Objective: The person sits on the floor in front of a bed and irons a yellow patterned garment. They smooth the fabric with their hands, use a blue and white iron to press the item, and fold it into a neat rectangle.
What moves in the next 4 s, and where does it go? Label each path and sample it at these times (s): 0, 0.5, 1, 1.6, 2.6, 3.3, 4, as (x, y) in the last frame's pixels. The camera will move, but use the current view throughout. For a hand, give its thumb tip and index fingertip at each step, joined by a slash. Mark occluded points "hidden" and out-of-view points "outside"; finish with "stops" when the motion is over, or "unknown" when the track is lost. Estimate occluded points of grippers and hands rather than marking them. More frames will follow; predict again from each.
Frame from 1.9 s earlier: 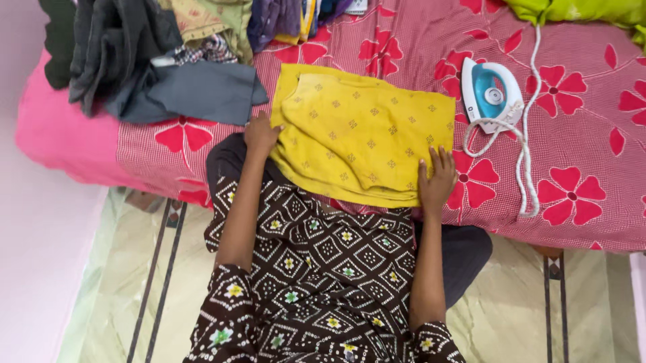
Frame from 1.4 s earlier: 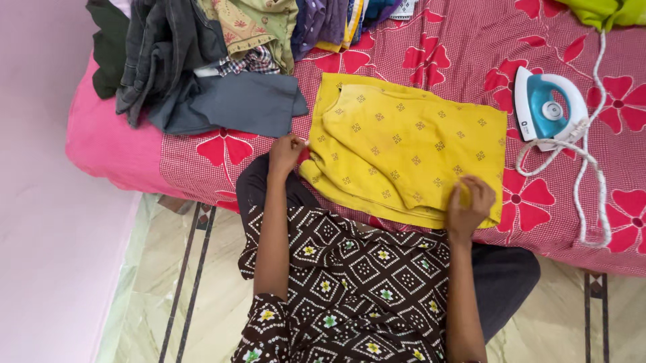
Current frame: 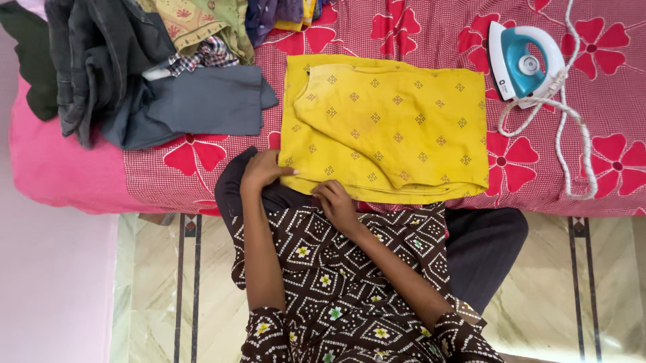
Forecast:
yellow patterned garment: (385, 129) (399, 130) (397, 129) (396, 130) (388, 129) stops
white iron power cord: (573, 151) (573, 151) (573, 151) (573, 151) (573, 151) (576, 174) (631, 207)
left hand: (296, 174)/(284, 162) (316, 132)/(294, 117) (339, 101)/(312, 73) (315, 111)/(312, 73) (356, 143)/(347, 97) (352, 137)/(341, 95) (350, 134)/(338, 92)
right hand: (316, 196)/(314, 191) (383, 189)/(379, 185) (441, 181)/(447, 168) (440, 184)/(447, 171) (493, 150)/(509, 137) (503, 195)/(514, 181) (633, 253)/(617, 247)

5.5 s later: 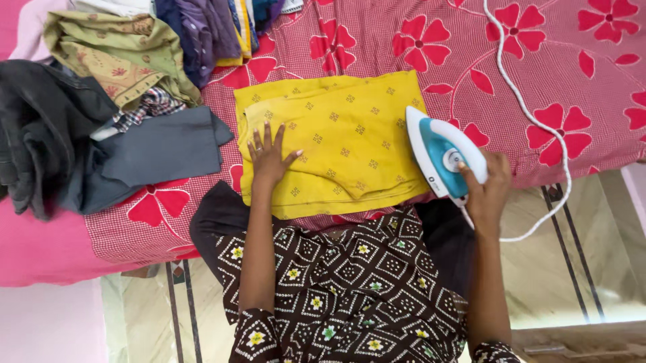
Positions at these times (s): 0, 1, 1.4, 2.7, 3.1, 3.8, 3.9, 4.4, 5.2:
blue and white iron: (445, 155) (416, 117) (423, 164) (402, 128) (394, 156) (389, 129) (387, 143) (387, 153) (380, 164)
left hand: (301, 153)/(281, 125) (395, 224)/(406, 190) (392, 219)/(403, 190) (388, 199)/(385, 188) (368, 185)/(361, 162) (368, 190)/(352, 156) (368, 190)/(352, 155) (365, 196)/(351, 157) (362, 196)/(350, 156)
right hand: (460, 165)/(473, 152) (426, 120)/(436, 91) (430, 170)/(439, 139) (408, 134)/(416, 103) (400, 168)/(408, 135) (395, 137)/(403, 104) (395, 150)/(401, 117) (389, 164)/(395, 132) (386, 176)/(391, 143)

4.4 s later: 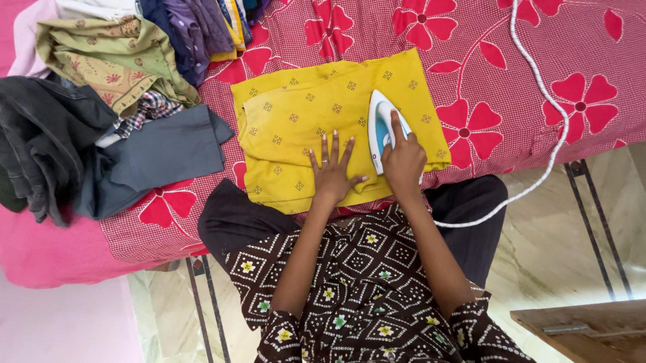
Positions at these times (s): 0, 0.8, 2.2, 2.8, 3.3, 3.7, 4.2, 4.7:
blue and white iron: (388, 132) (380, 145) (366, 132) (343, 115) (349, 156) (335, 115) (339, 149) (332, 135)
left hand: (368, 178)/(351, 137) (365, 177)/(350, 136) (324, 164)/(307, 132) (324, 166)/(307, 134) (322, 169)/(308, 136) (320, 170)/(307, 135) (320, 171)/(307, 136) (309, 167)/(300, 136)
right hand: (391, 144)/(396, 109) (387, 157)/(392, 122) (375, 138)/(377, 101) (353, 118)/(353, 82) (351, 173)/(346, 135) (344, 118)/(340, 82) (339, 166)/(333, 130) (337, 145)/(333, 107)

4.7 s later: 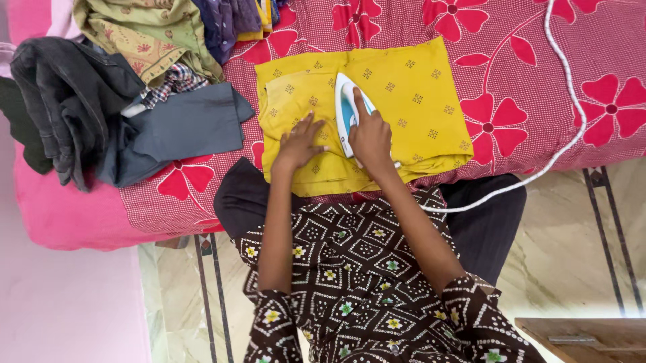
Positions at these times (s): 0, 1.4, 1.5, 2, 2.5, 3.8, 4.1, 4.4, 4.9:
blue and white iron: (354, 115) (342, 93) (342, 94) (341, 111) (340, 119) (614, 199) (580, 188) (572, 190) (557, 178)
left hand: (327, 149)/(320, 118) (268, 101)/(264, 104) (268, 100)/(264, 104) (284, 131)/(269, 116) (278, 133)/(266, 116) (336, 157)/(335, 150) (341, 158)/(344, 153) (336, 159)/(339, 155) (342, 159)/(350, 152)
right hand: (357, 126)/(358, 87) (350, 100)/(350, 62) (351, 102)/(351, 63) (350, 122)/(350, 84) (351, 129)/(347, 91) (621, 245)/outside (589, 226)/outside (582, 228)/(635, 199) (569, 216)/(612, 182)

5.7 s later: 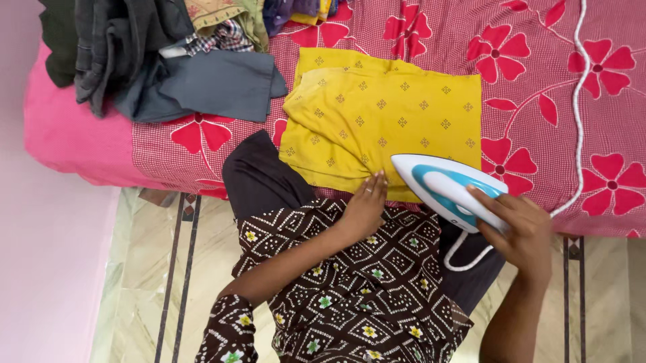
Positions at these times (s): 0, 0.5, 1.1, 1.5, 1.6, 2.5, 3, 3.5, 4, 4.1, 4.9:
yellow patterned garment: (382, 126) (382, 126) (382, 126) (382, 126) (382, 126) (382, 126) (382, 126) (390, 127) (400, 122) (400, 121) (390, 114)
blue and white iron: (452, 191) (371, 142) (344, 140) (344, 155) (332, 155) (353, 186) (600, 309) (492, 260) (461, 214) (462, 214) (515, 226)
left hand: (378, 212)/(383, 182) (405, 206)/(394, 183) (400, 204)/(390, 182) (398, 208)/(394, 188) (400, 209)/(397, 191) (400, 232)/(405, 216) (408, 225)/(412, 218) (400, 188)/(415, 179) (404, 180)/(417, 168) (403, 180)/(417, 169) (409, 200)/(419, 178)
right hand: (477, 220)/(473, 189) (390, 148)/(384, 121) (368, 147)/(350, 117) (365, 167)/(346, 139) (351, 167)/(333, 140) (372, 213)/(357, 184) (588, 348)/(637, 352) (503, 289)/(523, 257) (467, 232)/(479, 201) (468, 229)/(481, 198) (510, 243)/(542, 222)

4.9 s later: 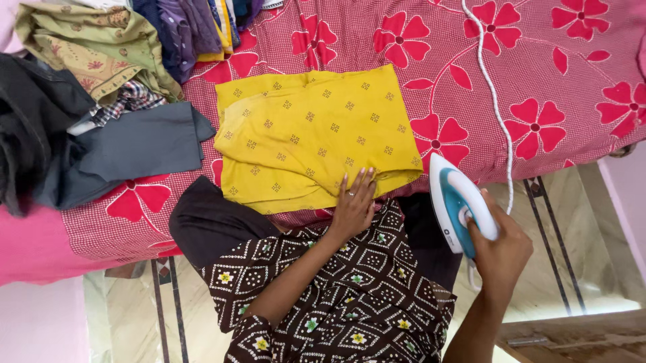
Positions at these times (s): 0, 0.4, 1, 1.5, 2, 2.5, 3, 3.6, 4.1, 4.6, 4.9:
blue and white iron: (460, 206) (366, 151) (355, 134) (358, 146) (358, 146) (363, 145) (363, 139) (346, 139) (328, 132) (299, 100) (292, 121)
white iron power cord: (510, 146) (510, 146) (510, 146) (510, 146) (537, 216) (609, 197) (568, 185) (538, 151) (525, 126) stops
left hand: (372, 204)/(372, 180) (372, 214)/(380, 190) (375, 202)/(367, 181) (384, 222)/(381, 202) (389, 232)/(395, 213) (386, 180)/(385, 172) (389, 180)/(387, 170) (388, 172)/(388, 161) (318, 161)/(282, 135) (303, 158)/(249, 134) (302, 156)/(246, 137)
right hand: (466, 218)/(485, 190) (374, 147)/(387, 123) (365, 133)/(370, 105) (406, 198)/(406, 194) (437, 247)/(437, 245) (509, 205)/(516, 202) (480, 194)/(485, 193) (453, 170)/(460, 162) (336, 130)/(348, 98) (312, 97)/(304, 67) (315, 123)/(298, 94)

